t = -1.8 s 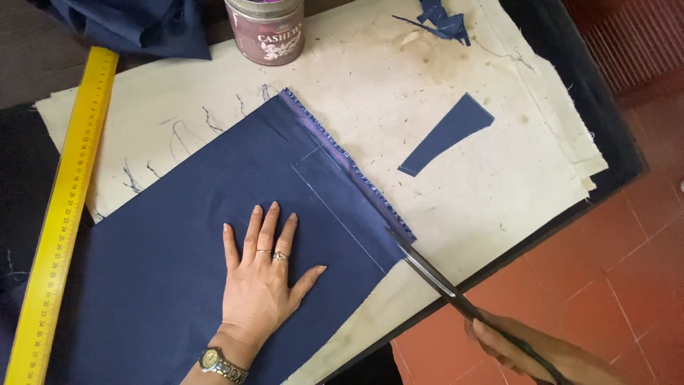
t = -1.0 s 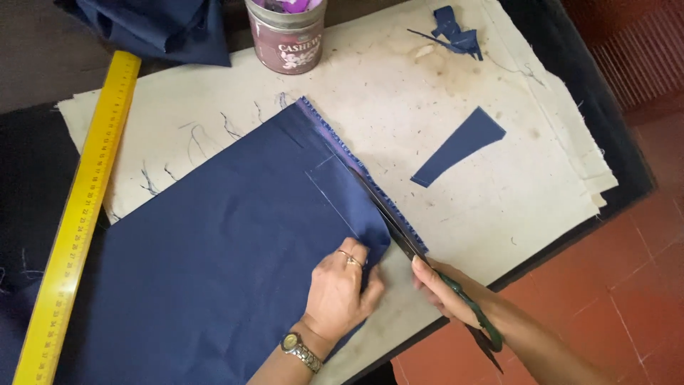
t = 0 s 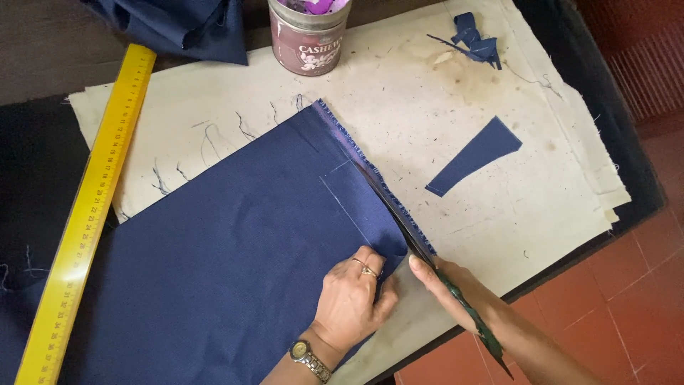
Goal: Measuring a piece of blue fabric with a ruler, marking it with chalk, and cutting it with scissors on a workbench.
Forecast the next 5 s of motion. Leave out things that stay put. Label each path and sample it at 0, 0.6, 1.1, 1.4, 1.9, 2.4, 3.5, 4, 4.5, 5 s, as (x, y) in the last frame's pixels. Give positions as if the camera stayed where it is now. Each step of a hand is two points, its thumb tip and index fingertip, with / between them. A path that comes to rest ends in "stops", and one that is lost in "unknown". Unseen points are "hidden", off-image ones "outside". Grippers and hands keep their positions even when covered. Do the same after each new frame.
green-handled tailor's scissors: (427, 260) (429, 259) (427, 258) (426, 258) (427, 257) (450, 261) (463, 363) (465, 365) (467, 366) (450, 345)
large navy blue fabric panel: (230, 267) (231, 269) (232, 270) (231, 270) (231, 270) (231, 273) (226, 289) stops
left hand: (392, 280)/(381, 271) (391, 283)/(380, 274) (391, 283)/(381, 274) (391, 283)/(380, 274) (391, 282)/(379, 272) (397, 284)/(388, 273) (333, 260)/(328, 235) stops
right hand: (412, 257)/(413, 286) (411, 254)/(438, 284) (408, 255)/(436, 281) (408, 255)/(428, 286) (408, 253)/(435, 278) (441, 260)/(444, 289) outside (461, 382)/outside (465, 382)/outside (440, 353)/(448, 380)

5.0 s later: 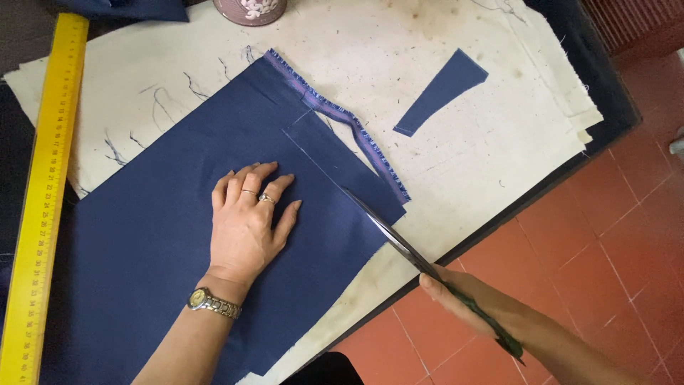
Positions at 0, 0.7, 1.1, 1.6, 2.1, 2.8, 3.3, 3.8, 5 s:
green-handled tailor's scissors: (427, 269) (417, 257) (401, 244) (384, 227) (383, 227) (367, 210) (432, 165) (451, 60) (379, 54)
left hand: (298, 200)/(289, 177) (296, 198)/(286, 172) (296, 198)/(284, 169) (291, 195)/(279, 170) (291, 195)/(279, 170) (290, 193)/(278, 167) (291, 190)/(280, 166) (391, 160)/(369, 143) (384, 156)/(371, 144)
right hand: (418, 277)/(430, 302) (409, 263)/(398, 280) (389, 249)/(406, 274) (374, 232)/(381, 258) (367, 230)/(391, 253) (350, 214)/(359, 243) (455, 190)/(429, 190) (460, 69)/(474, 77) (392, 65)/(403, 38)

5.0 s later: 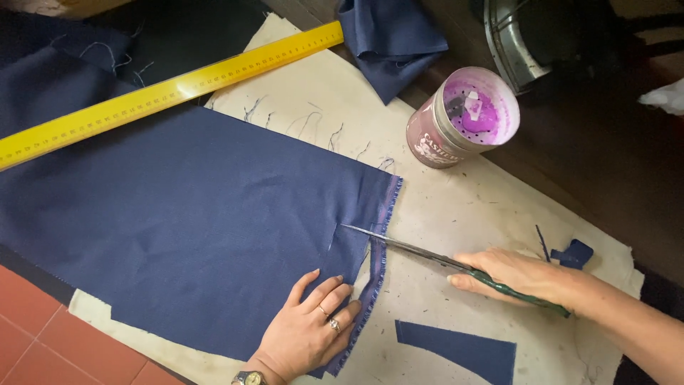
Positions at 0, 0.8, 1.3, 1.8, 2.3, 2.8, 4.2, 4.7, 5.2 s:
green-handled tailor's scissors: (454, 264) (518, 316) outside outside (487, 369) outside outside stops
narrow purple-blue selvage strip: (371, 294) (365, 297) (507, 284) (569, 293) stops
rectangular blue fabric piece with rounded corner: (342, 267) (342, 267) (342, 267) (342, 267) (342, 303) (366, 358) (351, 349) (350, 346) (342, 347)
left hand: (355, 324)/(359, 305) (369, 326)/(365, 294) (526, 313)/(513, 300) (359, 266)/(361, 244) (330, 343)/(332, 329) (378, 349)/(391, 343) (368, 328)/(380, 324) (367, 327)/(380, 325) (366, 331)/(378, 333)
right hand: (451, 282)/(481, 280) (507, 333)/(543, 341) outside outside outside outside outside outside outside

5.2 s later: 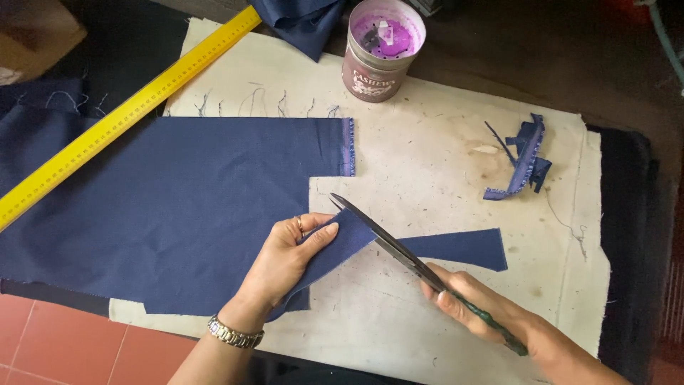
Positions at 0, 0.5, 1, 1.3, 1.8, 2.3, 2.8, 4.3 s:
green-handled tailor's scissors: (430, 278) (434, 278) (438, 280) (445, 280) (452, 281) (471, 244) (500, 271) (565, 214)
rectangular blue fabric piece with rounded corner: (329, 253) (322, 252) (309, 255) (307, 253) (303, 253) (299, 279) (324, 278) (313, 276)
long yellow ruler: (118, 121) (118, 121) (118, 121) (118, 121) (118, 121) (118, 121) (118, 121) (97, 121)
left hand: (337, 226)/(351, 229) (334, 229)/(344, 232) (332, 233)/(342, 237) (331, 237)/(334, 242) (333, 240)/(332, 245) (330, 260)/(332, 262) (336, 218)/(333, 221) (77, 169)/(51, 137)
right hand: (438, 295)/(423, 302) (443, 301)/(445, 306) (443, 301)/(452, 306) (443, 302)/(458, 302) (447, 303)/(468, 302) (461, 263)/(479, 268) (492, 291)/(502, 297) (315, 291)/(329, 277)

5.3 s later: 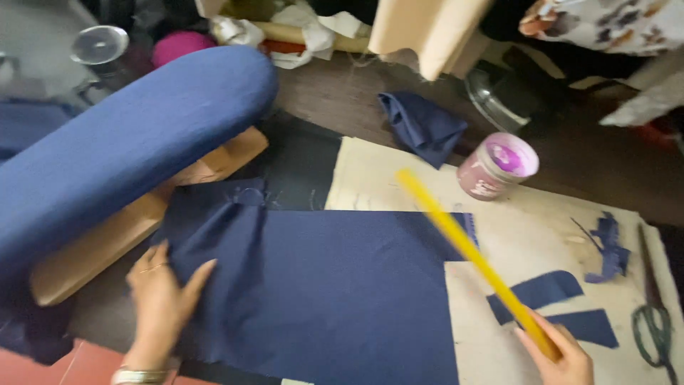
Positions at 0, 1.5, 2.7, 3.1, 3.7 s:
large navy blue fabric panel: (310, 294) (392, 297) (413, 112) (414, 124) (414, 124)
long yellow ruler: (478, 263) outside outside hidden hidden
blue padded wooden sleeve board: (118, 155) (118, 155) (118, 155) (101, 148) (66, 168)
left hand: (213, 266)/(178, 247) (401, 301)/(399, 289) (407, 120)/(378, 101) (110, 170)/(134, 174) (113, 202)/(116, 178)
right hand: (521, 336)/(530, 315) (444, 257)/(441, 256) (444, 248)/(436, 249) (440, 290)/(433, 297) (438, 273)/(435, 284)

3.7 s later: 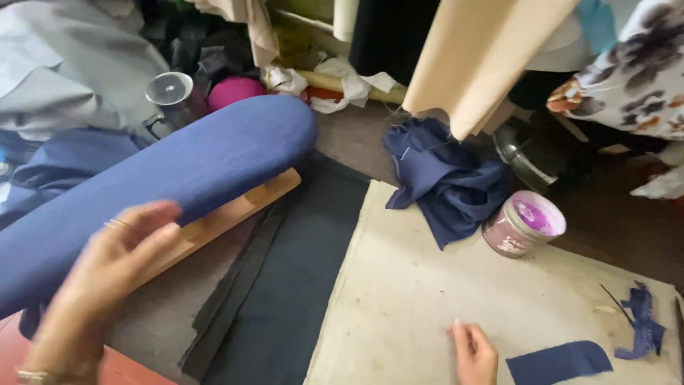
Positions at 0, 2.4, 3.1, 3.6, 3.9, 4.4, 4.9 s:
blue padded wooden sleeve board: (139, 198) hidden (277, 177) hidden hidden hidden hidden
round magenta pressing cushion: (236, 93) (218, 91) (282, 117) (309, 107) stops
steel mug with lid: (173, 97) (173, 97) (173, 97) (173, 97) (173, 97) (174, 102) (185, 123)
right hand: (454, 325)/(450, 336) (215, 115)/(213, 79) (275, 140)/(278, 99) (239, 103)/(230, 98) (222, 55)/(205, 43) (223, 51)/(199, 25) (244, 52)/(234, 55)

